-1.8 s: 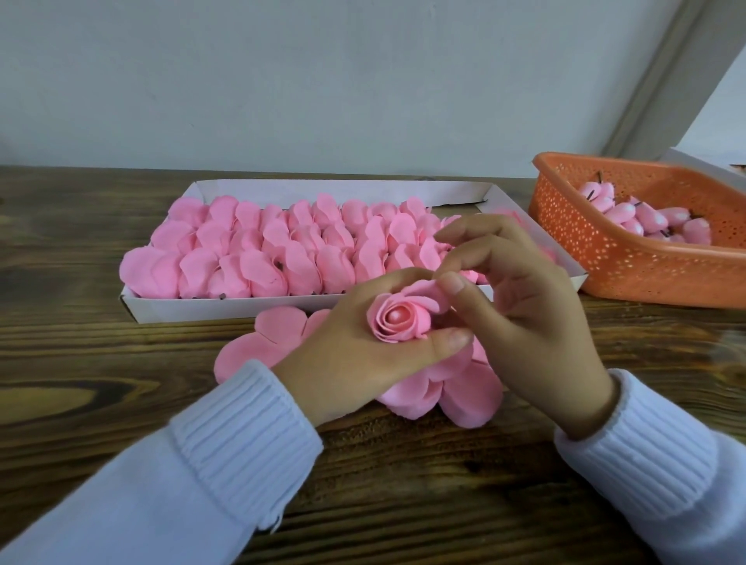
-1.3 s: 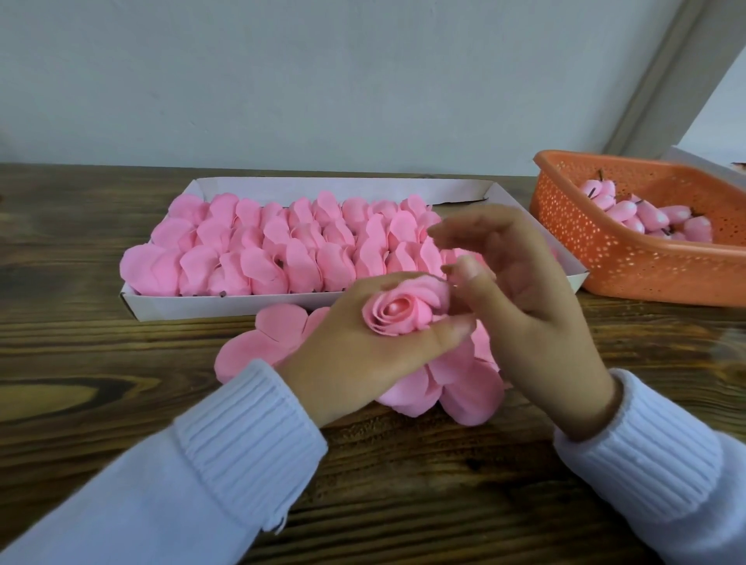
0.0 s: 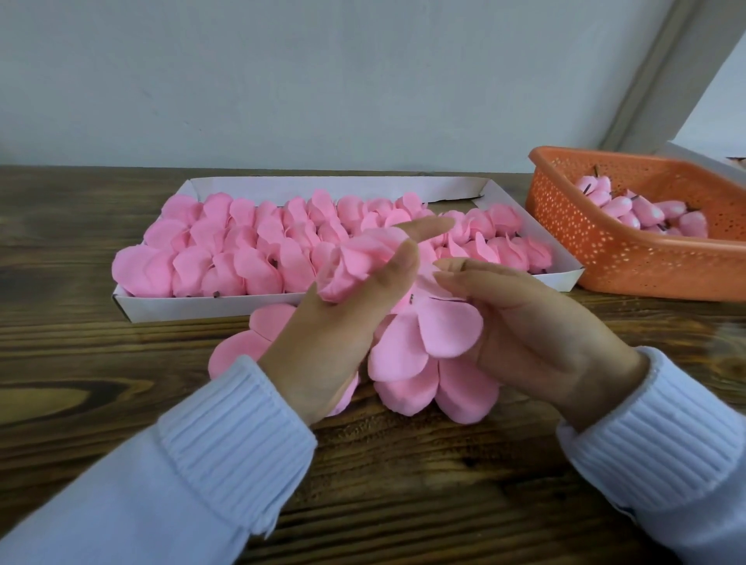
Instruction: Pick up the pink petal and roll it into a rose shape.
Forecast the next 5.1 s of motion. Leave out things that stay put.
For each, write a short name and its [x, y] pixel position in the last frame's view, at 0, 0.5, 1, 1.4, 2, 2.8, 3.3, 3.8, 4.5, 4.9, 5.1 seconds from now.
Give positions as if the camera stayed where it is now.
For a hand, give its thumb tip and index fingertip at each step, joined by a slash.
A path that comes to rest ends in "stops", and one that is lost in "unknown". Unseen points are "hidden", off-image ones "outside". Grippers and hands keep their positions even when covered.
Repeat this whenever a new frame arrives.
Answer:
pink foam rose: [364, 268] [369, 271] [386, 285] [366, 270] [396, 280] [368, 268] [399, 295] [369, 268] [403, 293] [371, 269] [368, 269]
left hand: [429, 240]/[458, 222] [428, 259]/[451, 239] [446, 290]/[457, 286] [435, 254]/[430, 291] [488, 320]/[480, 280] [419, 263]/[441, 240] [466, 304]/[480, 301] [433, 252]/[443, 283] [477, 323]/[486, 299] [448, 265]/[449, 275] [423, 269]/[430, 273]
right hand: [433, 276]/[401, 272] [439, 263]/[435, 273] [438, 260]/[437, 263] [423, 312]/[415, 259] [421, 290]/[404, 256] [422, 277]/[422, 279] [444, 254]/[452, 271] [433, 310]/[417, 269] [415, 302]/[361, 281] [417, 284]/[395, 298] [419, 291]/[418, 282]

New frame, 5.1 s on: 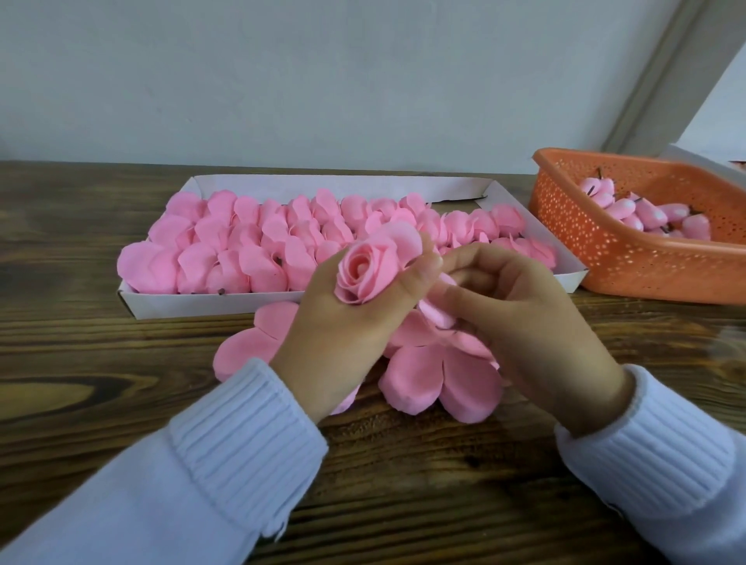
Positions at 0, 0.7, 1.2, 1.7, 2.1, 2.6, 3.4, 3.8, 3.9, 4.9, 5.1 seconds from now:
pink foam rose: [375, 267] [418, 299] [410, 298] [387, 272] [377, 259] [372, 265] [386, 280] [388, 285] [380, 285] [379, 289] [387, 295]
left hand: [432, 268]/[437, 272] [495, 332]/[470, 322] unknown
right hand: [426, 290]/[424, 281] [488, 240]/[494, 225] [426, 303]/[395, 266] [439, 289]/[421, 285] [407, 311]/[397, 335] [412, 308]/[391, 285] [414, 293]/[384, 319] [417, 291]/[385, 329] [413, 303]/[385, 298] [417, 307]/[377, 309] [412, 298]/[362, 337]

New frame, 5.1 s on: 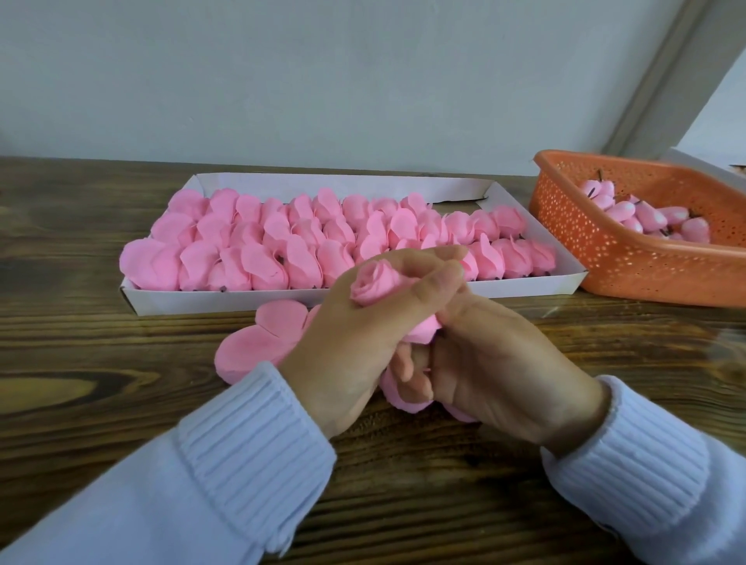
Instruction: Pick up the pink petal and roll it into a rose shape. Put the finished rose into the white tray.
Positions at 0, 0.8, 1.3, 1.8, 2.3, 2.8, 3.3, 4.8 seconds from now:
pink foam rose: [388, 294] [376, 289] [414, 238] [446, 174] [440, 199] [450, 203] stops
left hand: [471, 276]/[466, 310] [457, 249]/[443, 324] [318, 195]/[360, 235] [303, 239]/[337, 250] [323, 255]/[348, 257] [325, 255]/[350, 257] unknown
right hand: [413, 297]/[363, 335] [398, 325]/[374, 305] [413, 244]/[404, 242] [450, 175]/[437, 158] [439, 201]/[443, 217] [452, 153]/[453, 148] unknown

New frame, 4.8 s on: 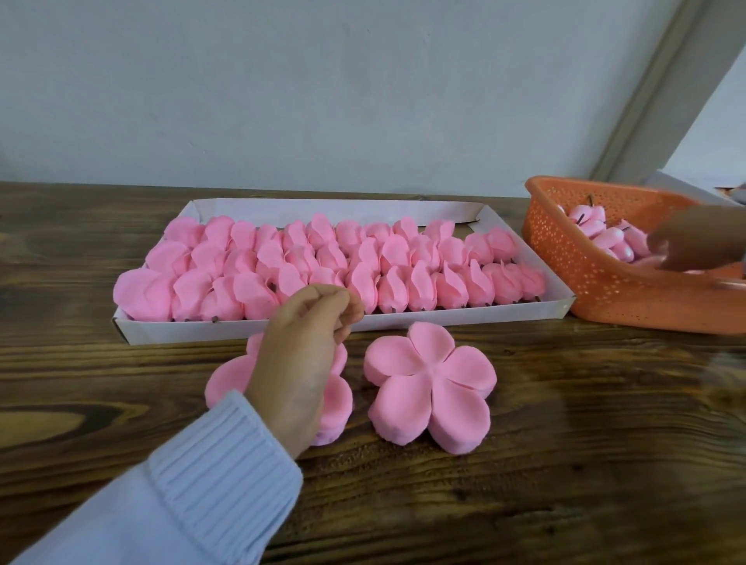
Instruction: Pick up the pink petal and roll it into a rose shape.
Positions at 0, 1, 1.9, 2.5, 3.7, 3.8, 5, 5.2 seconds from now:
pink rosebud core with stem: hidden [500, 238] [488, 252] [487, 253] [486, 254] [490, 253] [442, 295] [441, 298]
pink five-lobed petal sheet: [432, 376] [432, 376] [432, 376] [432, 376] [432, 376] [431, 373] [421, 351] [419, 346]

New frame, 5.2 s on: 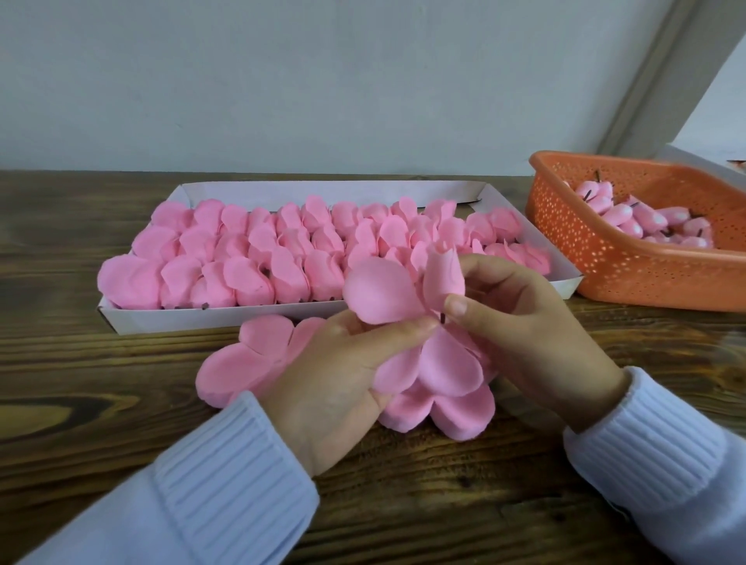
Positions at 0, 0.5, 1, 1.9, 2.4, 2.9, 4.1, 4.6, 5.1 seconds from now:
pink rosebud core with stem: [443, 278] [514, 238] [442, 295] [406, 324] [399, 325] [381, 306] [383, 311] [395, 304] [388, 321]
pink five-lobed petal sheet: [420, 330] [408, 319] [401, 328] [421, 331] [430, 346] [426, 337] [424, 340] [422, 338] [415, 353]
left hand: [437, 329]/[443, 308] [402, 321]/[410, 301] [379, 318]/[401, 309] [441, 334]/[446, 316] [444, 342]/[457, 327] [427, 321]/[434, 333] [435, 322]/[453, 299] [443, 317]/[462, 294] [442, 318]/[479, 298]
right hand: [435, 307]/[426, 290] [488, 253]/[478, 245] [420, 316]/[419, 290] [398, 352]/[395, 312] [432, 296]/[427, 289] [449, 285]/[448, 289] [438, 301]/[426, 272] [413, 333]/[414, 259] [405, 350]/[395, 284]

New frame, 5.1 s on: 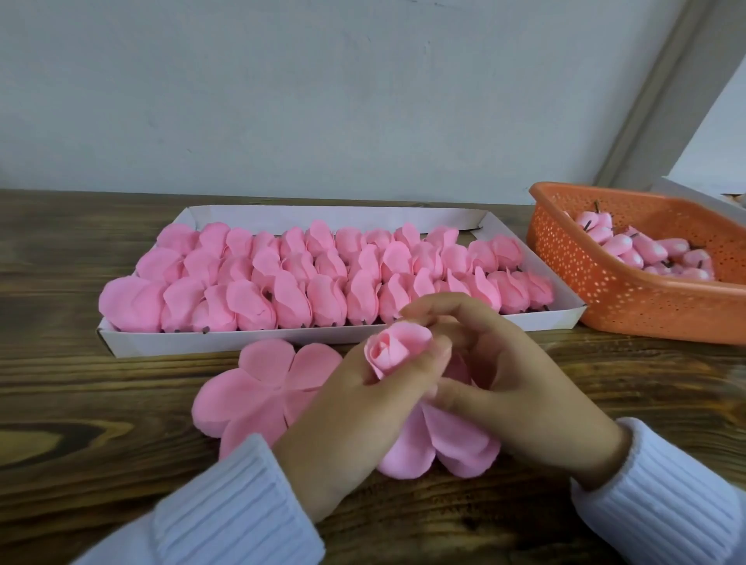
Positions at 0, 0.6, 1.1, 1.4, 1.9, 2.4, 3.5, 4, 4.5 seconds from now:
pink rosebud core with stem: [392, 351] [366, 336] [391, 358] [387, 360] [369, 346] [382, 344] [354, 338] [356, 338] [383, 361]
pink five-lobed petal sheet: [420, 384] [417, 368] [429, 381] [426, 382] [414, 375] [419, 368] [411, 347] [414, 346] [420, 363]
left hand: [447, 349]/[485, 328] [420, 328]/[431, 306] [458, 339]/[491, 340] [468, 346]/[518, 358] [437, 330]/[452, 355] [500, 365]/[492, 345] [417, 317]/[439, 316] [401, 295]/[467, 327] [470, 349]/[486, 355]
right hand: [409, 380]/[399, 312] [433, 327]/[438, 330] [442, 326]/[447, 323] [442, 334]/[445, 314] [464, 331]/[451, 305] [417, 363]/[404, 312] [443, 327]/[438, 332] [450, 326]/[443, 324] [454, 329]/[458, 318]

